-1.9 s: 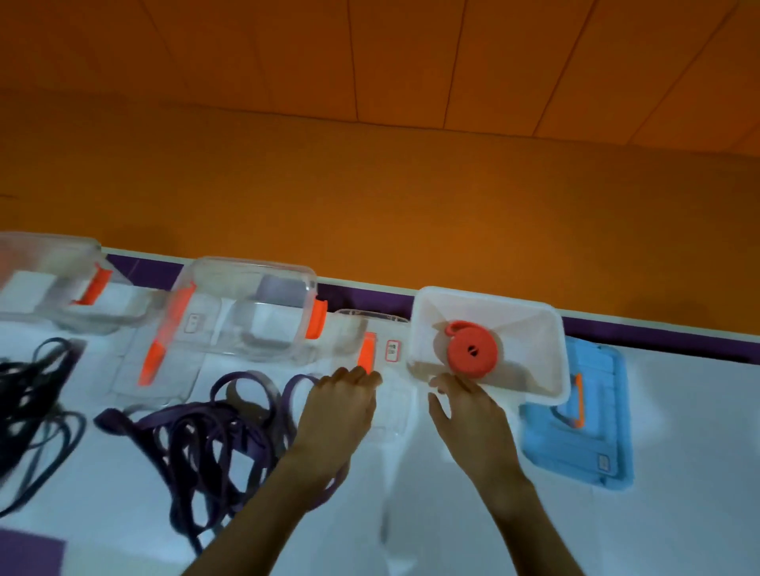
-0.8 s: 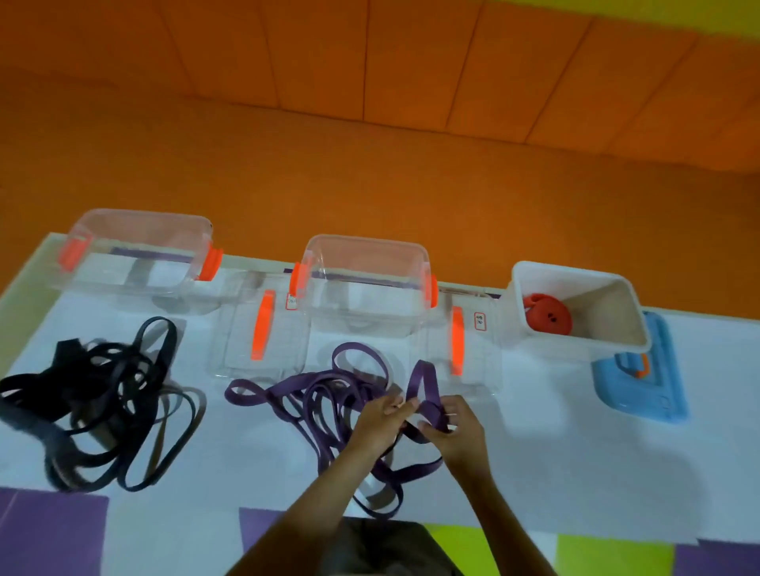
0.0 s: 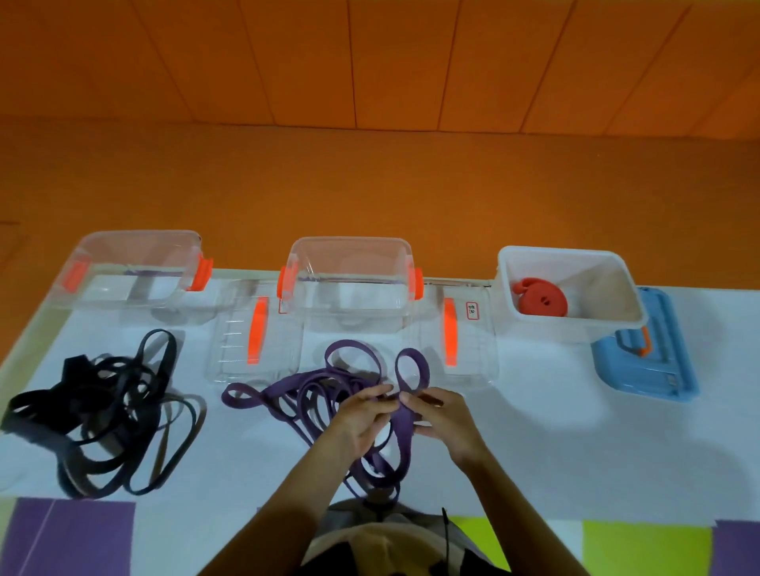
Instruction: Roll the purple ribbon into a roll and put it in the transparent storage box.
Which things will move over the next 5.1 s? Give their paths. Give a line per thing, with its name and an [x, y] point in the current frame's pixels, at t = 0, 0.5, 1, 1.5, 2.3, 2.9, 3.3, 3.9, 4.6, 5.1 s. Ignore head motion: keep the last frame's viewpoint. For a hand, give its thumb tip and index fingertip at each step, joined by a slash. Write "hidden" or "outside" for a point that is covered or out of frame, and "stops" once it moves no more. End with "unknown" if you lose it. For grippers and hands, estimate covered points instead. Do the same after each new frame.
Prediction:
purple ribbon: [342, 398] [335, 399] [337, 401] [338, 415] [343, 421] [318, 419] [327, 441] [300, 444] [341, 422] [360, 409]
left hand: [400, 409]/[398, 391] [396, 392]/[389, 382] [405, 374]/[398, 372] [408, 393]/[403, 378] [420, 402]/[417, 388] [411, 375]/[408, 363] [381, 382]/[375, 368] [361, 409]/[356, 381] [392, 352]/[392, 316] [404, 331]/[385, 327]
right hand: [401, 395]/[404, 399] [419, 369]/[407, 383] [406, 392]/[405, 394] [435, 364]/[433, 367] [451, 364]/[456, 358] [433, 352]/[430, 355] [393, 363]/[398, 362] [374, 399]/[363, 386] [398, 340]/[402, 326] [412, 329]/[423, 311]

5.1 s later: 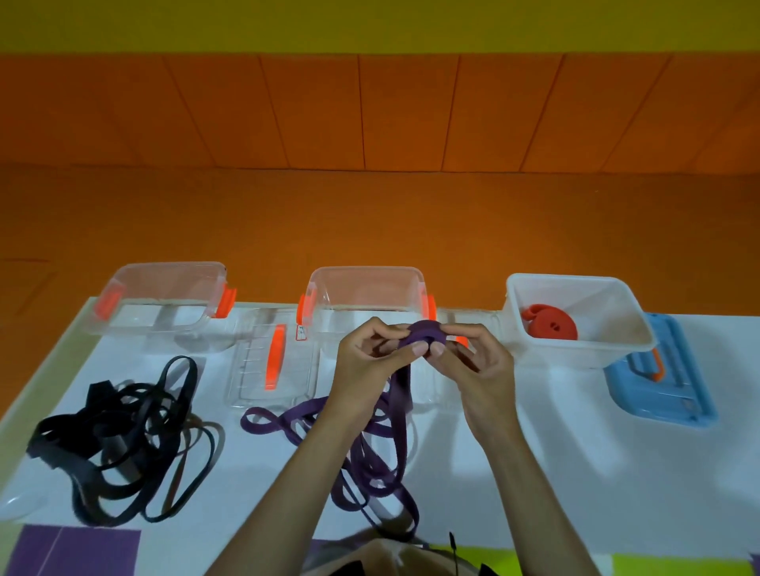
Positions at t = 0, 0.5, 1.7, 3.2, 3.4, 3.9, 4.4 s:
left hand: [424, 346]/[407, 341] [420, 338]/[417, 323] [425, 337]/[421, 312] [425, 361]/[404, 339] [419, 365]/[404, 337] [405, 355]/[398, 325] [423, 336]/[418, 294]
right hand: [431, 343]/[441, 328] [430, 346]/[445, 345] [442, 339]/[453, 334] [434, 338]/[429, 326] [433, 340]/[428, 328] [425, 341]/[422, 330] [433, 324]/[441, 310]

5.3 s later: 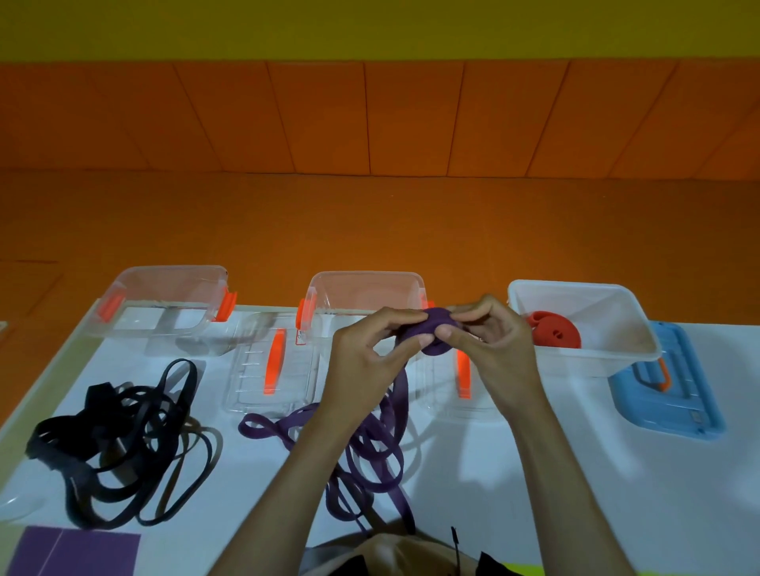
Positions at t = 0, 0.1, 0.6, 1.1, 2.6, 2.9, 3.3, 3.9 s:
purple ribbon: [389, 410] [386, 413] [378, 406] [372, 406] [400, 396] [398, 397] [385, 381] [393, 380]
left hand: [427, 334]/[424, 307] [429, 338]/[424, 308] [409, 330]/[404, 315] [423, 331]/[418, 295] [438, 320]/[428, 301] [446, 325]/[435, 301] [439, 308]/[432, 270] [441, 312]/[431, 279]
right hand: [436, 325]/[457, 318] [438, 321]/[452, 306] [433, 320]/[446, 302] [438, 322]/[460, 320] [466, 295]/[478, 290] [450, 315]/[474, 305] [455, 293]/[482, 283] [470, 294]/[493, 287]

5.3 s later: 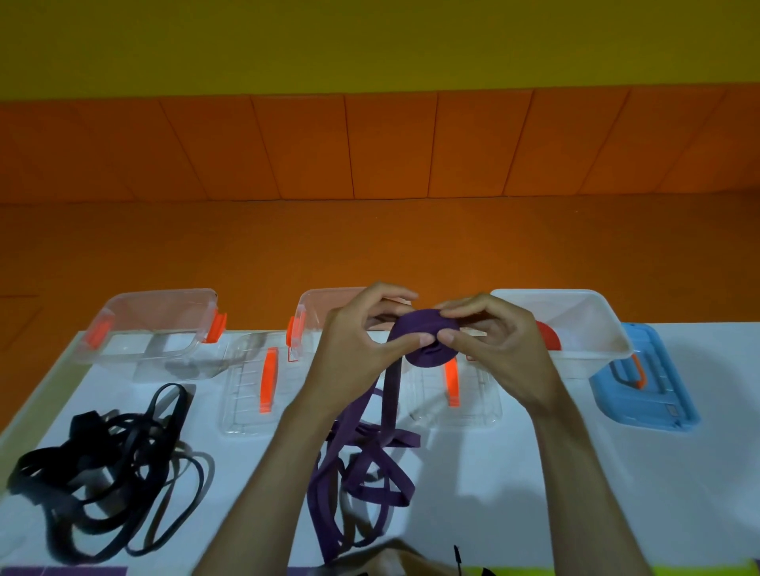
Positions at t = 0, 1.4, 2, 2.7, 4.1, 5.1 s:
purple ribbon: [392, 380] [411, 343] [411, 337] [409, 327] [398, 348] [362, 332]
left hand: [434, 331]/[417, 292] [419, 331]/[400, 286] [418, 328]/[401, 276] [411, 331]/[394, 277] [408, 336]/[391, 287] [355, 335]/[349, 312]
right hand: [441, 329]/[444, 309] [440, 319]/[459, 303] [430, 316]/[452, 307] [423, 300]/[431, 283] [406, 321]/[423, 288] [389, 314]/[408, 304]

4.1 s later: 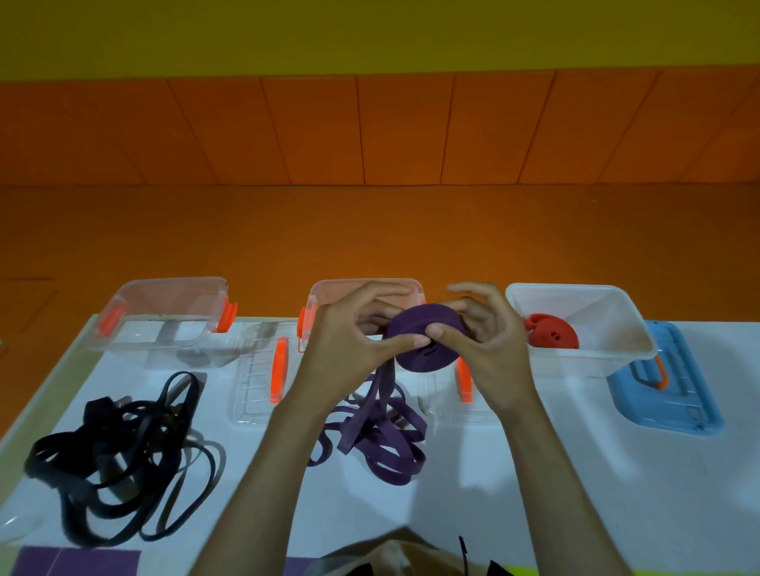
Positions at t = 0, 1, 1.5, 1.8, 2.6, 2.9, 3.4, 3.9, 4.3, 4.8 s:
purple ribbon: [419, 350] [381, 333] [384, 336] [390, 338] [410, 339] [418, 352] [410, 367] [423, 365] [399, 377] [398, 380]
left hand: [429, 338]/[412, 285] [374, 336]/[367, 312] [378, 322]/[375, 295] [386, 323]/[373, 285] [406, 327]/[389, 288] [414, 344]/[400, 300] [313, 371]/[321, 371] [395, 434]/[386, 448] [369, 428]/[362, 429] [339, 403]/[332, 406]
right hand: [428, 322]/[446, 288] [410, 315]/[431, 304] [413, 313]/[438, 313] [417, 320]/[428, 298] [422, 322]/[437, 295] [419, 323]/[427, 289] [420, 323]/[426, 311] [446, 322]/[454, 315] [415, 343]/[422, 335] [409, 350]/[417, 340]

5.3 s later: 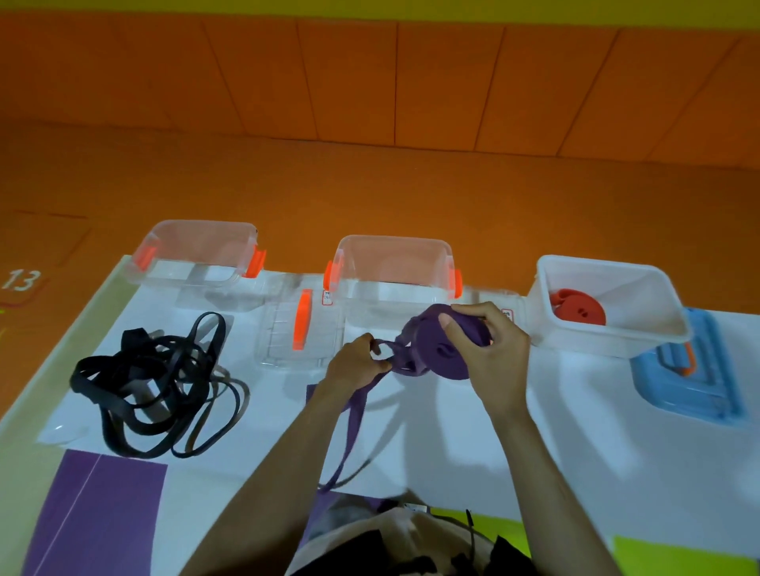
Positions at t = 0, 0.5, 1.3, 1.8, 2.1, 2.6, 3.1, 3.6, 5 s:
purple ribbon: [433, 347] [436, 347] [452, 344] [447, 340] [449, 338] [423, 340] [424, 361] [440, 359] [413, 352]
left hand: [392, 362]/[376, 355] [364, 388]/[357, 375] [342, 368]/[344, 364] [421, 388]/[390, 373] [391, 383]/[381, 389] [352, 347]/[355, 335] [304, 404]/[308, 399] [399, 419]/[370, 410] [308, 383]/[302, 400]
right hand: [445, 318]/[455, 308] [461, 312]/[471, 303] [479, 307]/[490, 299] [479, 303]/[488, 295] [470, 302]/[481, 294] [440, 324]/[450, 314] [452, 315]/[460, 308] [452, 331]/[462, 322] [439, 325]/[449, 317]

